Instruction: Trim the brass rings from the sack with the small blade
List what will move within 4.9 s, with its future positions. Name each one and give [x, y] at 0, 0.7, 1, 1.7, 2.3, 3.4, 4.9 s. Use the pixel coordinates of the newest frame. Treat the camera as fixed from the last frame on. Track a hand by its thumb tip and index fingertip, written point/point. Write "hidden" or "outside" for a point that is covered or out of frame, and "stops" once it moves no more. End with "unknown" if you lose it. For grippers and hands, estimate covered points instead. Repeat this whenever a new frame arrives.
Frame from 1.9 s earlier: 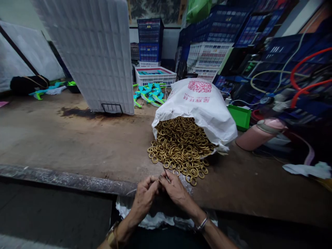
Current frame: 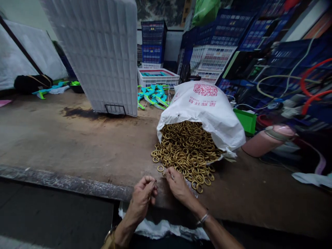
small dark blade: [171, 175] [180, 177] [179, 189] [180, 178] [168, 188] [162, 177] [167, 188]
brass ring: [165, 174] [169, 189] [168, 188] [169, 187] [164, 185] [152, 192] hidden
brass ring: [161, 169] [161, 169] [161, 169] [161, 169] [161, 169] hidden [162, 186]
left hand: [155, 180]/[154, 181] [171, 185]/[167, 185] [170, 187]/[164, 185] [170, 185]/[169, 195] [169, 184]/[167, 190] [156, 183]/[155, 185] [168, 183]/[164, 190]
right hand: [167, 174]/[167, 177] [171, 183]/[173, 189] [169, 186]/[169, 185] [171, 181]/[171, 188] [177, 196]/[169, 190] [168, 181]/[164, 178] [176, 197]/[168, 191]

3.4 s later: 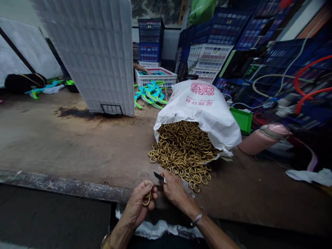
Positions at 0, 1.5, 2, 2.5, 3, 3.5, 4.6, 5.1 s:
small dark blade: [159, 177] [165, 189] [166, 171] [170, 173] [183, 177] [183, 183] [206, 183] [196, 185]
brass ring: [146, 201] hidden [155, 208] [153, 203] hidden hidden [164, 208] [165, 209]
brass ring: hidden hidden hidden [168, 177] [173, 188] [173, 188] [173, 189] hidden
left hand: [153, 184]/[152, 186] [164, 184]/[161, 190] [160, 186]/[161, 194] [159, 183]/[158, 188] [172, 190]/[174, 192] stops
right hand: [166, 181]/[161, 178] [173, 197]/[165, 192] [174, 178]/[171, 172] [173, 177]/[171, 176] [174, 182]/[173, 185] [177, 181]/[176, 190] [206, 187]/[202, 184] [198, 188]/[197, 187]

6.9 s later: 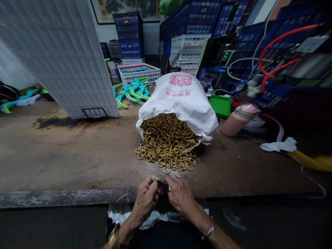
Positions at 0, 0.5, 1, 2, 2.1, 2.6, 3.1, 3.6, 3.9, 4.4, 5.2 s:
small dark blade: [163, 185] [168, 177] [177, 171] [167, 175] [168, 175] [169, 175] [160, 184] [184, 164] [182, 164] [169, 169] [168, 173]
brass ring: hidden hidden [152, 201] hidden hidden hidden hidden [148, 207] [147, 204] hidden hidden
left hand: [159, 179]/[158, 185] [163, 184]/[161, 191] [158, 180]/[159, 182] [159, 181]/[159, 188] [159, 181]/[159, 186] [157, 182]/[158, 183] [156, 180]/[154, 185] [155, 180]/[156, 188] [155, 183]/[155, 184] [157, 181]/[157, 176] [157, 182]/[156, 189]
right hand: [172, 192]/[165, 186] [178, 185]/[172, 179] [178, 174]/[180, 171] [161, 177]/[163, 182] [161, 177]/[163, 181] [163, 176]/[163, 181] [168, 189]/[162, 184] [186, 168]/[184, 162] [184, 169]/[181, 165] [162, 176]/[162, 176] [162, 176]/[163, 183]

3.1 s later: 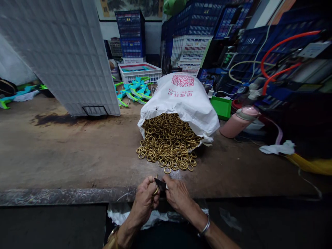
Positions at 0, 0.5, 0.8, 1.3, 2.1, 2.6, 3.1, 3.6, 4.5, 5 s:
small dark blade: [161, 184] [185, 164] [182, 164] [171, 169] [169, 173] [161, 185] [194, 159] [193, 161] [165, 177] [167, 180]
brass ring: hidden [150, 206] [149, 204] hidden hidden hidden [133, 229] hidden hidden hidden
brass ring: hidden hidden hidden [163, 180] [160, 183] [154, 182] [142, 211] hidden hidden hidden
left hand: [158, 180]/[156, 184] [156, 180]/[157, 188] [157, 183]/[156, 184] [159, 181]/[158, 176] [158, 182]/[157, 189] [157, 183]/[155, 192] [144, 205]/[143, 209] [145, 205]/[142, 206] [159, 184]/[158, 191] [155, 182]/[156, 189]
right hand: [169, 189]/[163, 184] [187, 169]/[185, 163] [185, 169]/[182, 166] [163, 176]/[163, 176] [163, 176]/[164, 183] [170, 190]/[163, 185] [193, 163]/[193, 159] [192, 162]/[195, 160] [158, 182]/[161, 185] [164, 182]/[162, 184]

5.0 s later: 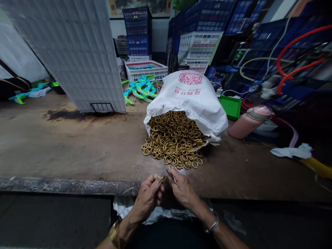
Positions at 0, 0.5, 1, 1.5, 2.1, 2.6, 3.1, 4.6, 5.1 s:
small dark blade: [172, 177] [173, 172] [201, 159] [179, 172] [170, 171] [167, 175] [163, 181] [194, 172] [170, 174]
brass ring: [162, 179] [165, 185] [161, 186] hidden hidden hidden hidden hidden hidden
left hand: [161, 178]/[161, 185] [165, 184]/[163, 191] [161, 180]/[164, 183] [165, 177]/[165, 175] [161, 177]/[162, 182] [160, 175]/[159, 181] [161, 177]/[160, 184] [166, 179]/[166, 180] [165, 178]/[164, 184]
right hand: [169, 179]/[167, 181] [182, 181]/[176, 174] [202, 161]/[204, 160] [183, 175]/[179, 170] [162, 171]/[164, 178] [167, 179]/[163, 179] [173, 184]/[166, 178] [190, 173]/[190, 177] [163, 176]/[167, 189]

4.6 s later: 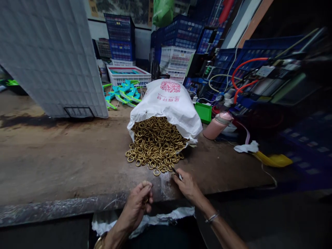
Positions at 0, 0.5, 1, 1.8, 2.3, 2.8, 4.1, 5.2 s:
small dark blade: [177, 174] [154, 179] [155, 174] [153, 182] [156, 172] [161, 175] [158, 182] [150, 162]
brass ring: hidden hidden hidden hidden [137, 204] [135, 207] hidden [134, 219]
brass ring: hidden [156, 172] [156, 172] [156, 172] [154, 176] [153, 179] [146, 200] [143, 199]
left hand: [151, 184]/[151, 185] [149, 184]/[149, 191] [147, 181]/[145, 192] [147, 185]/[145, 194] [143, 185]/[144, 190] [143, 187]/[141, 193] [144, 203]/[145, 210] [143, 197]/[143, 194]
right hand: [173, 175]/[174, 179] [148, 181]/[152, 195] [148, 179]/[148, 190] [161, 186]/[155, 182] [159, 174]/[159, 170] [156, 176]/[157, 177] [149, 189]/[150, 197] [154, 166]/[155, 164]

